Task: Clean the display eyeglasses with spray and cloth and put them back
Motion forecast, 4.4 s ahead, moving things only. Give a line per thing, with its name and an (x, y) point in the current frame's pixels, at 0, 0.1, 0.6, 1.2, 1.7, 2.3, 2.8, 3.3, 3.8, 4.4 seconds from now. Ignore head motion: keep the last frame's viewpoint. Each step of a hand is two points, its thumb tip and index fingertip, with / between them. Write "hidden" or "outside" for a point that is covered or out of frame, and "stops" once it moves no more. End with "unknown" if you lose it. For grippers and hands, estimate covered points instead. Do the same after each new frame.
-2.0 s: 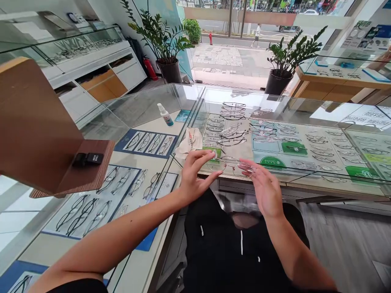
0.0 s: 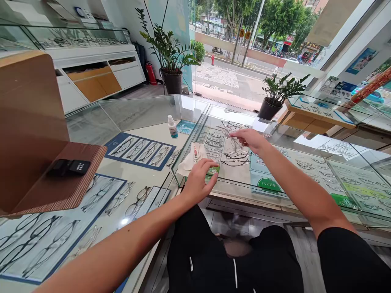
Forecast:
left hand: (216, 173)/(219, 168) (216, 173)/(218, 169) (217, 174)/(220, 174) stops
right hand: (231, 134)/(232, 137) (229, 135)/(229, 137) (230, 138)/(233, 139) (238, 133)/(239, 134) (238, 148)/(236, 148) (237, 149)/(235, 150) (238, 160)/(237, 163) (236, 138)/(234, 142) (236, 143)/(236, 146) (238, 137)/(236, 145)

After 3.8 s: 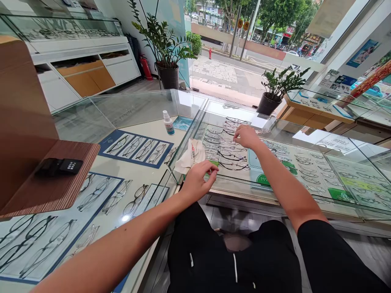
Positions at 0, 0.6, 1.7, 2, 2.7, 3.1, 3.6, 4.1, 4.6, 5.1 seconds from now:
dark round-rimmed eyeglasses: hidden (232, 130) (219, 190) (218, 191) (224, 190) (226, 191) (251, 198) (247, 199) (235, 204) (280, 197)
left hand: (215, 171)/(217, 173) (217, 171)/(217, 173) (224, 191)/(223, 203) (222, 195)/(221, 201) (231, 192)/(224, 189) (232, 195)/(221, 190) (218, 171)/(214, 170) (225, 186)/(231, 184) (231, 182)/(230, 189) (226, 174)/(223, 177)
right hand: (235, 139)/(235, 142) (237, 133)/(235, 141) (231, 199)/(218, 191) (231, 202)/(218, 192) (231, 190)/(230, 196) (231, 191)/(231, 198) (252, 195)/(252, 198) (249, 195)/(249, 200) (238, 205)/(237, 211) (286, 201)/(282, 202)

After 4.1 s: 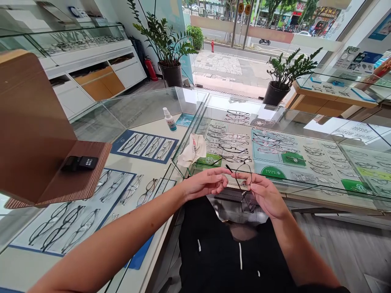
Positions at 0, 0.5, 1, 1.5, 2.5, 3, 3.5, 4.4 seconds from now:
dark round-rimmed eyeglasses: (246, 189) (234, 194) (278, 187) (331, 210) (249, 187) (246, 193) (256, 183) (262, 185)
small spray bottle: (170, 120) (170, 120) (170, 120) (168, 115) (206, 155) (237, 187) (241, 194) (154, 127)
left hand: (223, 177)/(230, 175) (229, 173)/(230, 180) (225, 165)/(223, 169) (185, 119)/(172, 114) (242, 171)/(228, 189) (244, 177)/(226, 189) (252, 196)/(229, 198) (163, 128)/(155, 125)
right hand: (247, 185)/(248, 191) (236, 195)/(236, 201) (283, 190)/(279, 191) (344, 226)/(336, 225) (254, 191)/(248, 189) (250, 196)/(244, 193) (260, 186)/(255, 185) (267, 188)/(264, 186)

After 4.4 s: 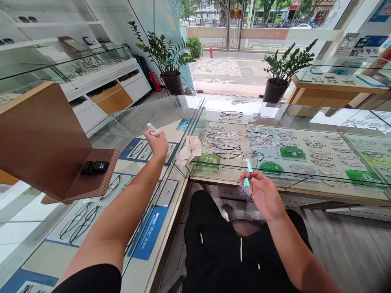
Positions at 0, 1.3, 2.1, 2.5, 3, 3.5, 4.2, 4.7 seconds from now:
dark round-rimmed eyeglasses: (247, 176) (241, 180) (233, 181) (231, 180) (221, 173) (232, 175) (221, 183) (223, 182)
cream cleaning cloth: (189, 151) (197, 162) (219, 181) (239, 173) (233, 173) (237, 170) (233, 177) (234, 176)
left hand: (162, 133)/(154, 130) (196, 151)/(189, 155) (232, 173)/(216, 166) (236, 175)/(234, 176) (224, 153)/(221, 165) (236, 173)/(237, 166) (227, 158)/(226, 171) (229, 161)/(227, 170)
right hand: (252, 178)/(249, 177) (245, 182)/(241, 183) (234, 184)/(231, 188) (234, 184)/(230, 179) (226, 196)/(223, 173) (233, 179)/(233, 166) (225, 181)/(223, 167) unknown

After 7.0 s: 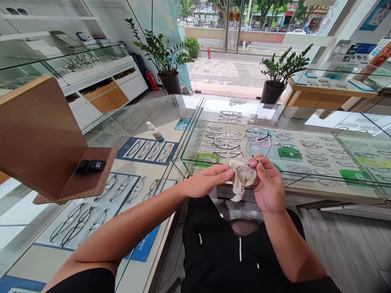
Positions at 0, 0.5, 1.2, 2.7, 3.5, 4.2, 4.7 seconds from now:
dark round-rimmed eyeglasses: (253, 160) (249, 163) (248, 165) (241, 164) (245, 161) (243, 164) (251, 160)
cream cleaning cloth: (242, 177) (239, 179) (240, 182) (231, 179) (230, 170) (232, 183) (222, 168)
left hand: (237, 173)/(244, 184) (232, 185)/(235, 185) (235, 190)/(238, 189) (245, 185)/(235, 184) (234, 174)/(224, 181) (241, 175)/(234, 180) (228, 153)/(225, 166)
right hand: (257, 165)/(253, 165) (252, 165)/(247, 169) (252, 166)/(248, 170) (240, 174)/(242, 165) (240, 169)/(241, 176) (241, 166)/(242, 165) (252, 163)/(254, 162)

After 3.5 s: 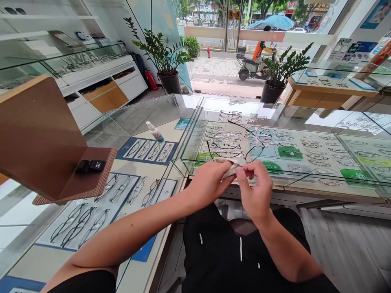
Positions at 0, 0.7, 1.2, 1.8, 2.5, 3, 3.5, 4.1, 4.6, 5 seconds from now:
dark round-rimmed eyeglasses: (246, 160) (244, 164) (252, 160) (251, 164) (242, 172) (236, 160) (237, 161) (234, 160) stops
cream cleaning cloth: (230, 170) (233, 183) (222, 168) (186, 134) (190, 135) stops
left hand: (234, 174)/(224, 181) (242, 175)/(235, 180) (229, 153)/(225, 166) (198, 139)/(185, 127) (234, 176)/(240, 147) (233, 168)/(221, 145) (233, 171)/(213, 151) (233, 170)/(212, 152) stops
right hand: (240, 168)/(242, 176) (241, 166)/(243, 165) (253, 163)/(254, 162) (254, 165)/(254, 169) (242, 173)/(244, 177) (255, 168)/(247, 159) (246, 174)/(260, 153) (246, 171)/(256, 152) stops

